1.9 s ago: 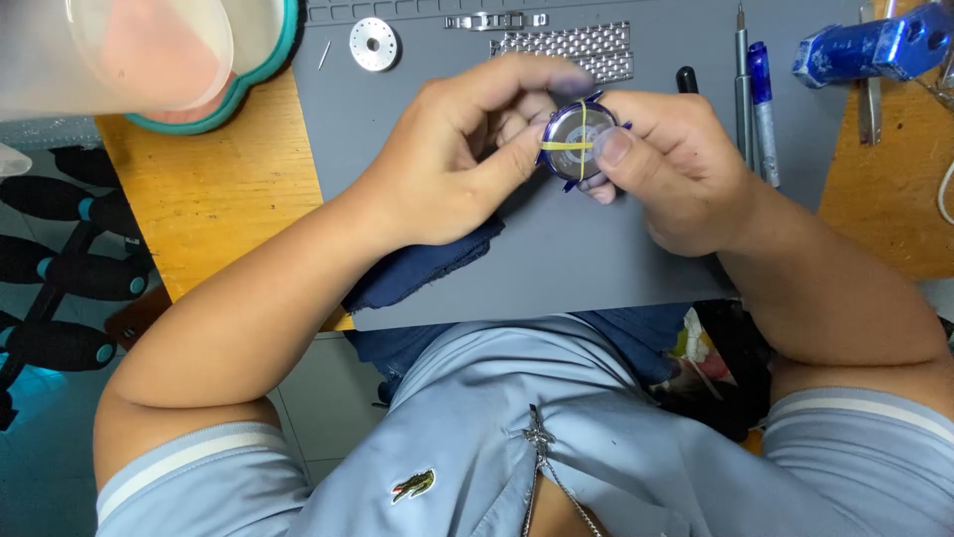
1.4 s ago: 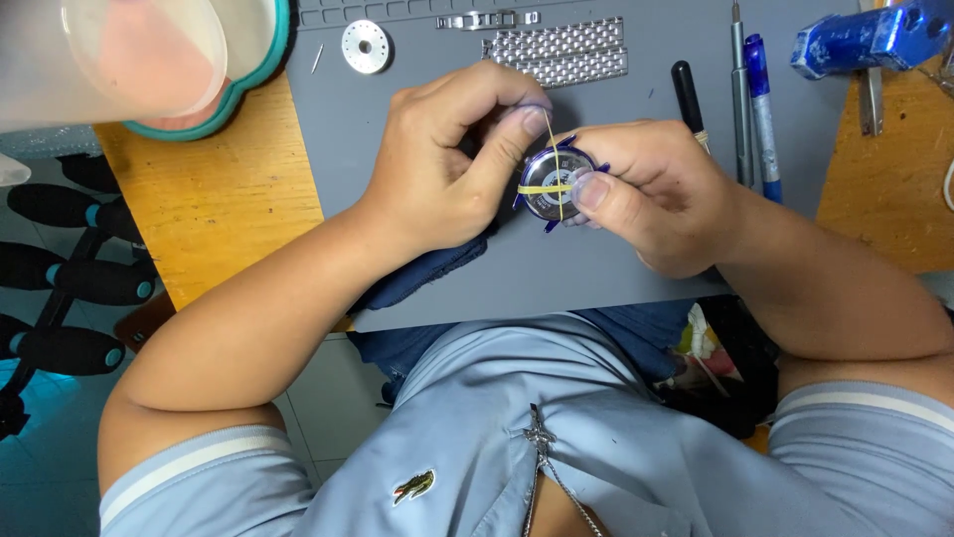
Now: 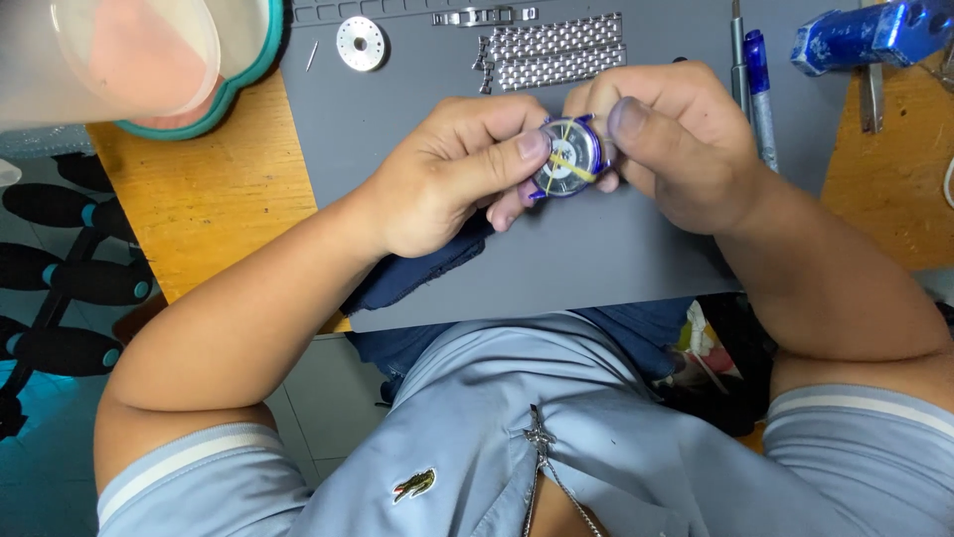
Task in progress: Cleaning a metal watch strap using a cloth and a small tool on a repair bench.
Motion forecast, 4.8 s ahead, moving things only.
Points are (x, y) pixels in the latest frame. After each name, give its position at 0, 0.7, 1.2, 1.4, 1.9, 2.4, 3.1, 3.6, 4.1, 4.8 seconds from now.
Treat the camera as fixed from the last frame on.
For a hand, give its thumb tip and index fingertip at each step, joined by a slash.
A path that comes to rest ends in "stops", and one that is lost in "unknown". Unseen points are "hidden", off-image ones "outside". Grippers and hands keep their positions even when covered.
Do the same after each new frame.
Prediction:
blue-edged metal watch case: (565, 158) (565, 184) (536, 101) (523, 91) (520, 89) (521, 95) (541, 187) (530, 93) (499, 62) (494, 48)
yellow rubber band: (566, 163) (576, 170) (541, 129) (525, 125) (517, 120) (517, 110) (552, 177) (546, 100) (499, 92) (494, 80)
left hand: (542, 143)/(531, 184) (558, 178)/(525, 199) (522, 100)/(513, 129) (508, 82)/(504, 119) (498, 80)/(493, 129) (492, 80)/(492, 122) (535, 177)/(504, 198) (515, 101)/(492, 127) (475, 60)/(473, 108) (465, 46)/(478, 82)
right hand: (613, 114)/(600, 169) (628, 95)/(589, 140) (576, 154)/(545, 143) (539, 168)/(518, 153) (529, 168)/(508, 158) (536, 150)/(543, 129) (766, 151)/(679, 14) (621, 195)/(642, 145) (545, 222)/(546, 179) (534, 193)/(525, 162)

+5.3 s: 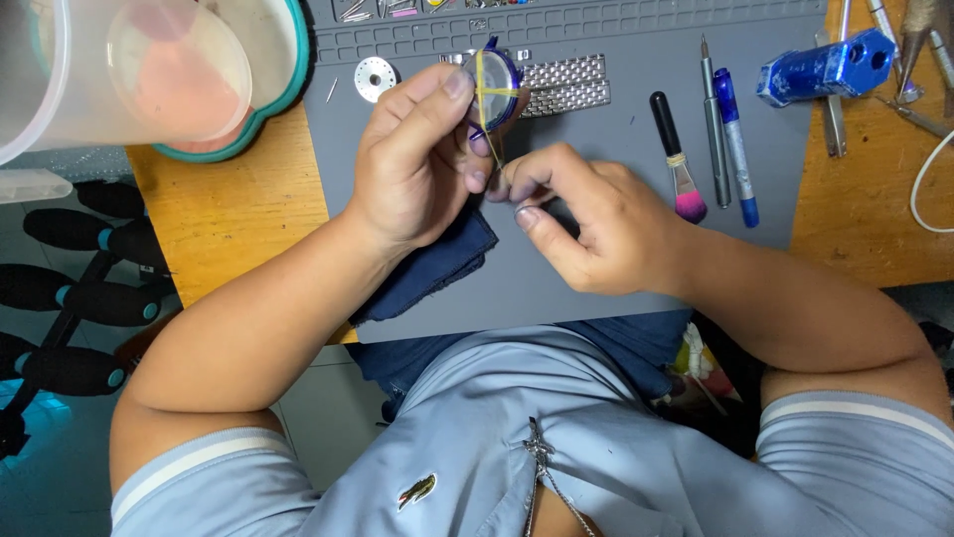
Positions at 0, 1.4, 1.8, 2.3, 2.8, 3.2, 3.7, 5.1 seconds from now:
blue-edged metal watch case: (490, 88) (533, 185) (541, 190) (532, 143) (511, 106) (512, 101) (534, 108) (528, 130)
yellow rubber band: (484, 113) (534, 178) (547, 181) (543, 146) (520, 113) (512, 113) (536, 114) (539, 125)
left hand: (463, 82)/(470, 124) (518, 173)/(506, 200) (534, 180)/(498, 202) (529, 142)/(498, 170) (501, 104)/(494, 132) (491, 93)/(492, 132) (511, 105)/(520, 132) (523, 136)/(543, 126)
right hand: (526, 211)/(515, 186) (578, 137)/(596, 81) (620, 151)/(627, 67) (600, 179)/(617, 118) (555, 218)/(561, 184) (543, 193)/(539, 167) (555, 150)/(565, 137) (558, 169)/(549, 169)

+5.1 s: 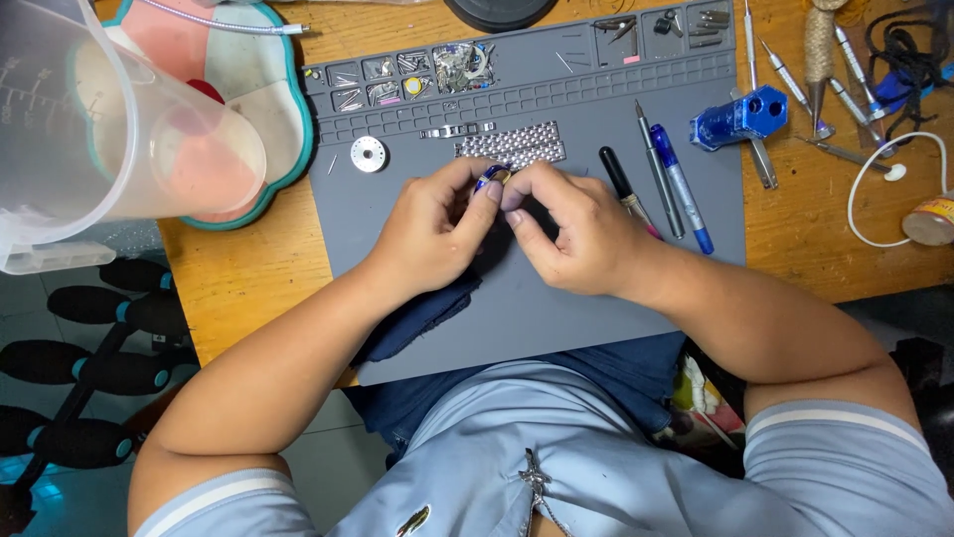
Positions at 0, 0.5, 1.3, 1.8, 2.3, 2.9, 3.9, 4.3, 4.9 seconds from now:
blue-edged metal watch case: (493, 182) (472, 166) (474, 171) (477, 171) (494, 183) (510, 186) (516, 201) (514, 208) (514, 197)
yellow rubber band: (501, 178) (482, 175) (483, 200) (489, 203) (499, 187) (511, 189) (518, 203) (515, 210) (516, 199)
left hand: (489, 187)/(506, 179) (455, 155)/(483, 177) (458, 157)/(481, 183) (463, 154)/(485, 181) (476, 173)/(506, 177) (474, 180)/(520, 163) (483, 206)/(507, 168) (477, 200)/(504, 177) (482, 198)/(504, 168)
right hand: (519, 211)/(511, 211) (513, 218)/(517, 204) (522, 272)/(508, 254) (514, 318)/(493, 255) (512, 209)/(513, 173) (530, 184)/(525, 152) (538, 195)/(534, 171) (534, 207)/(534, 179) (534, 195)/(534, 171)

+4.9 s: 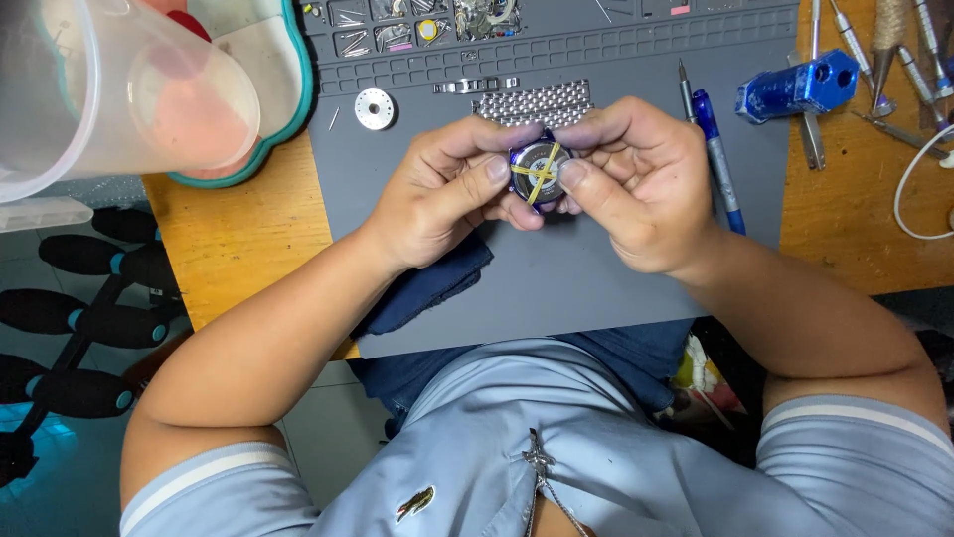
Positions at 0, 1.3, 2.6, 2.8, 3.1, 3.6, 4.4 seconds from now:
blue-edged metal watch case: (540, 172) (557, 167) (529, 170) (526, 164) (524, 166) (528, 160) (518, 152)
left hand: (504, 171)/(530, 136) (512, 173)/(522, 145) (543, 209)/(529, 122) (539, 201)/(522, 112) (537, 199)/(523, 115) (539, 203)/(542, 118) (512, 153)/(514, 150)
right hand: (564, 170)/(565, 142) (579, 148)/(563, 132) (576, 183)/(581, 128) (557, 186)/(579, 131) (553, 182)/(575, 141) (545, 183)/(556, 148) (535, 183)/(573, 177)

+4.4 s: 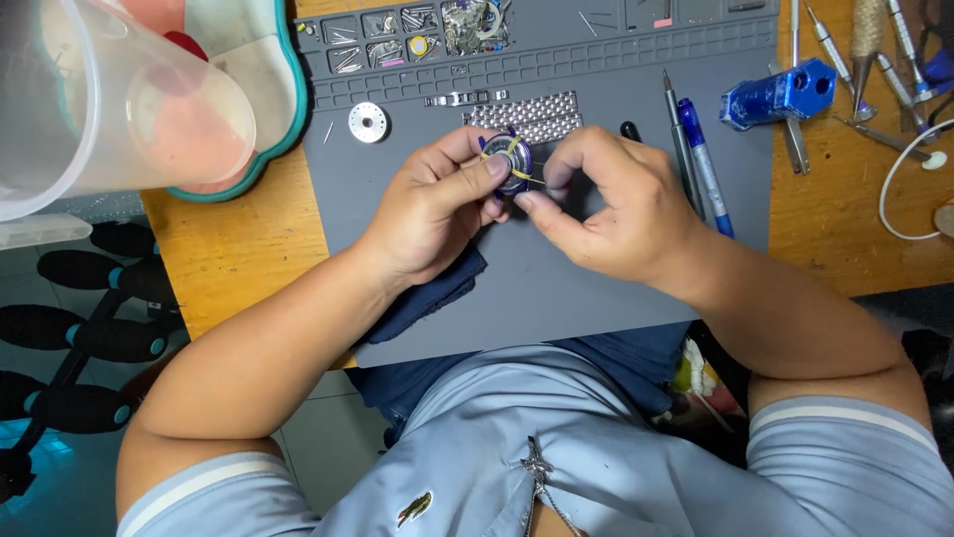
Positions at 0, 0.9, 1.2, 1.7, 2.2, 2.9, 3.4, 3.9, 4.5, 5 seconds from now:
blue-edged metal watch case: (508, 163) (493, 161) (500, 162) (496, 148) (518, 199) (506, 173) (496, 157) (511, 167) (521, 161) (525, 162)
yellow rubber band: (520, 170) (537, 187) (542, 185) (553, 158) (561, 181) (546, 155) (550, 154) (546, 159) (539, 163) (533, 165)
left hand: (502, 164)/(505, 161) (481, 159)/(499, 145) (487, 161)/(501, 143) (490, 163)/(494, 129) (490, 192)/(512, 188) (499, 175)/(508, 154) (489, 164)/(502, 142) (511, 175)/(520, 151) (512, 177)/(513, 142) (519, 179)/(531, 136)
right hand: (526, 192)/(562, 186) (577, 216)/(617, 214) (600, 203)/(639, 199) (663, 108)/(658, 97) (724, 93)/(669, 87) (775, 195)/(676, 20) (826, 111)/outside (753, 141)/(641, 12) (709, 141)/(608, 17) (655, 168)/(592, 26)

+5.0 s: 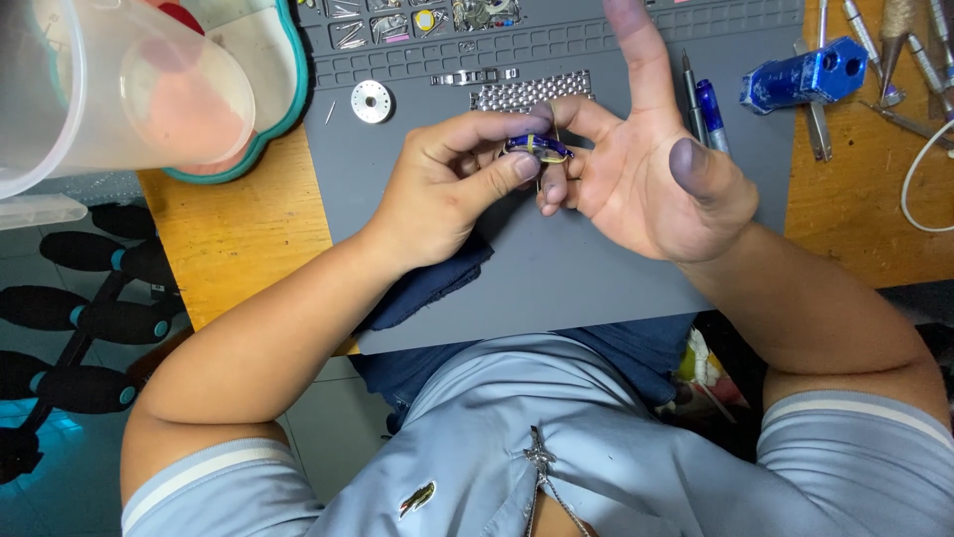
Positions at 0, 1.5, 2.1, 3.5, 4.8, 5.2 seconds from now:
blue-edged metal watch case: (537, 149) hidden hidden (524, 141) (525, 141) (523, 190)
yellow rubber band: (546, 152) (555, 146) (554, 144) (524, 143) (523, 133) (532, 185)
left hand: (531, 167)/(544, 121) (513, 157)/(552, 137) (528, 164)/(543, 131) (524, 159)/(515, 76) (501, 127)/(520, 152) (521, 202)/(535, 178)
right hand: (679, 158)/(612, 2) (584, 142)/(614, 38) (597, 122)/(648, 2) (555, 143)/(553, 116) (542, 132)/(539, 123) (589, 101)/(590, 81)

